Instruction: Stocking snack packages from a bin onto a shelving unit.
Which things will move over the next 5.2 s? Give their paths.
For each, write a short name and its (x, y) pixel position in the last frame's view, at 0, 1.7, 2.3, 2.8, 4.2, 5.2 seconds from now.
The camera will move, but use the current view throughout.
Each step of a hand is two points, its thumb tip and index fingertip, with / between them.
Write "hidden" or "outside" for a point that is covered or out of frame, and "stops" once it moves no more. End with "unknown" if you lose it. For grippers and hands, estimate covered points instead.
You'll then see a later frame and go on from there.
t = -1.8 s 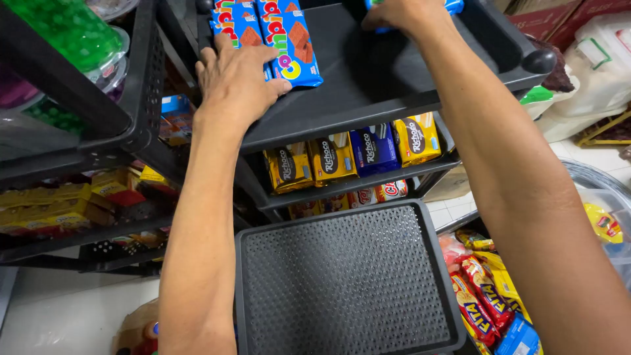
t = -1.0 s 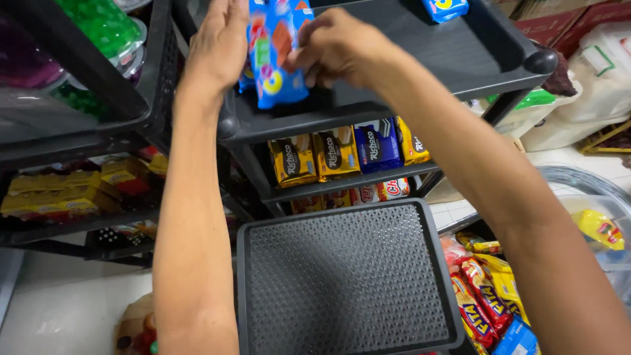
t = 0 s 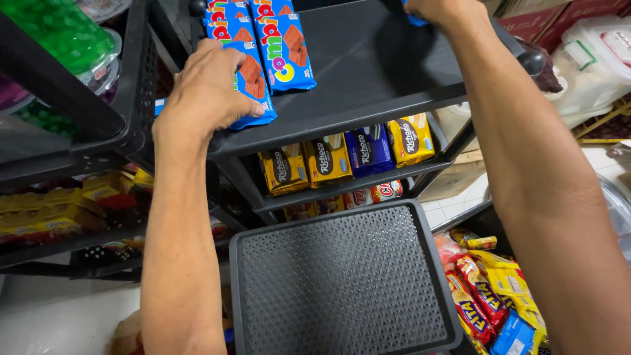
blue Combi wafer pack: (416, 14) (291, 68) hidden hidden hidden hidden
blue Combi wafer pack: (516, 336) (516, 336) (516, 336) (516, 336) (516, 336) outside
left hand: (261, 117)/(245, 69) (265, 112)/(252, 65) (420, 278)/(431, 265) (481, 333)/(485, 325) (473, 319)/(470, 309) (475, 321)/(473, 312)
right hand: (409, 8)/(416, 7) (319, 56)/(317, 45) (478, 213)/(476, 212) (520, 332)/(518, 331) (499, 343)/(502, 332) outside/(509, 351)

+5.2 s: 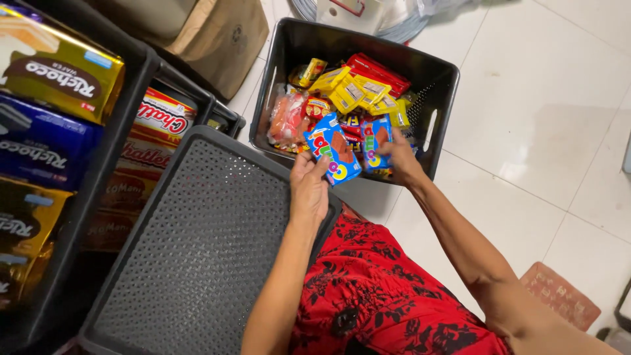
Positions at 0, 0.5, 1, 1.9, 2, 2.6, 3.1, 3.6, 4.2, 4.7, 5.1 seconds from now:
blue Combi wafer pack: (332, 150) (279, 165) (152, 234) hidden hidden hidden hidden hidden outside outside outside
blue Combi wafer pack: (376, 143) (325, 140) (222, 172) outside outside outside outside outside outside outside outside
left hand: (326, 157)/(321, 149) (280, 171)/(274, 164) (178, 225)/(171, 213) outside outside unknown
right hand: (376, 151)/(379, 132) (332, 133)/(323, 124) (219, 175)/(208, 156) outside outside outside outside unknown

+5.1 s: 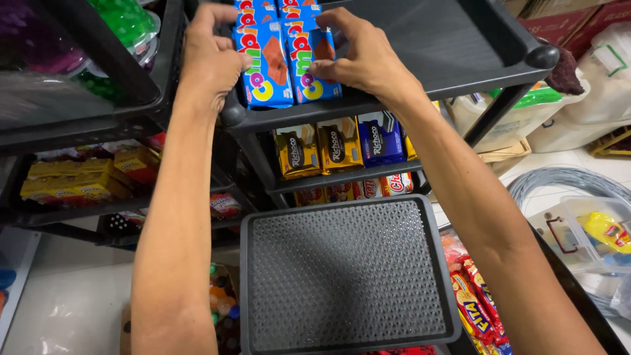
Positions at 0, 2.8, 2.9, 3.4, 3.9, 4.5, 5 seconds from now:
left hand: (249, 62)/(240, 24) (321, 176)/(293, 107) (315, 217)/(290, 148) (345, 310)/(340, 265) (415, 334)/(419, 300) outside/(462, 340) (458, 349)/(470, 334)

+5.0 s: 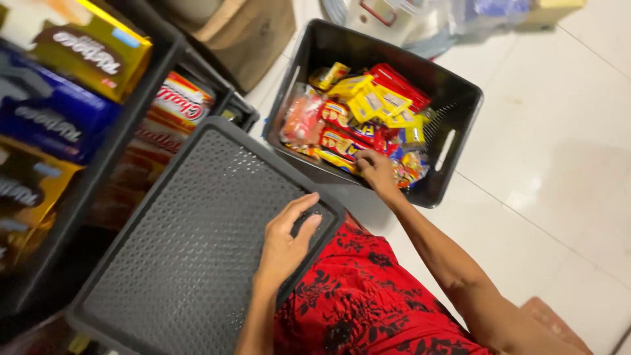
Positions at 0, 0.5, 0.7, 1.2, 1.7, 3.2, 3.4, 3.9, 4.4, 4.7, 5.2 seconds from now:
yellow Wafrets wafer pack: (335, 160) (335, 160) (334, 157) (328, 155) (327, 154) (302, 174) (299, 178) (302, 185) (292, 193) (281, 197) (224, 221)
red Fita cracker pack: (345, 147) (345, 147) (345, 147) (345, 147) (345, 147) (345, 147) (340, 141) (338, 141) (345, 135) (330, 138) (272, 162)
left hand: (317, 218)/(317, 196) (320, 220)/(322, 202) (320, 219)/(323, 204) (321, 218)/(323, 204) (331, 211)/(334, 197) (300, 182)/(300, 169) (297, 186)/(297, 174) (309, 197)/(302, 184) (302, 204)/(294, 188) (291, 206)/(284, 190) (245, 223)/(233, 207)
right hand: (361, 159)/(357, 157) (351, 164)/(353, 156) (344, 170)/(348, 160) (343, 160)/(346, 158) (342, 161)/(342, 160) (356, 128)/(354, 127) (353, 158)/(349, 140) (348, 153)/(349, 136) (353, 153)/(357, 142) (331, 150)/(331, 135) (275, 173)/(266, 154)

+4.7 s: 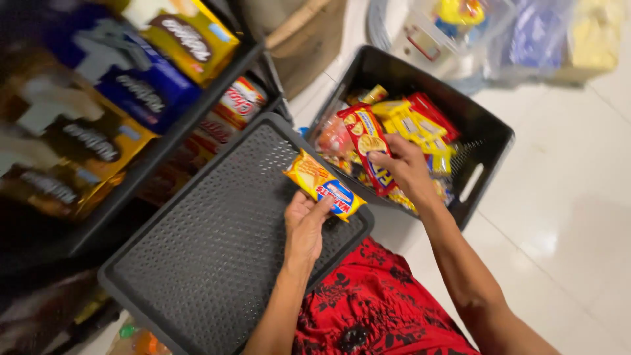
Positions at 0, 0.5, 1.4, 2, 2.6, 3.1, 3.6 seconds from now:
yellow Wafrets wafer pack: (324, 185) (279, 191) outside outside outside outside outside
red Fita cracker pack: (370, 148) (316, 157) (62, 34) outside outside outside outside
left hand: (328, 198)/(323, 183) (288, 203)/(279, 187) outside outside outside outside outside
right hand: (371, 156)/(373, 144) (325, 163)/(318, 145) (82, 52)/(61, 15) outside outside outside outside

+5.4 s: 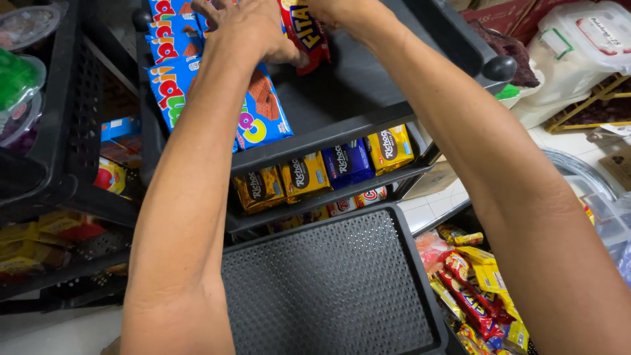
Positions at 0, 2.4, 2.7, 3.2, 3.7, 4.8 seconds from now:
red Fita cracker pack: (305, 28) (297, 56) (297, 56) hidden hidden hidden
left hand: (294, 64)/(269, 2) (213, 57)/(189, 37) (356, 270)/(358, 260) (428, 319)/(437, 314) (461, 346)/(471, 331) (445, 305)/(441, 279)
right hand: (306, 5)/(317, 17) (346, 58)/(352, 51) (409, 182)/(407, 175) (455, 281)/(448, 274) (441, 318)/(439, 307) (463, 309)/(464, 304)

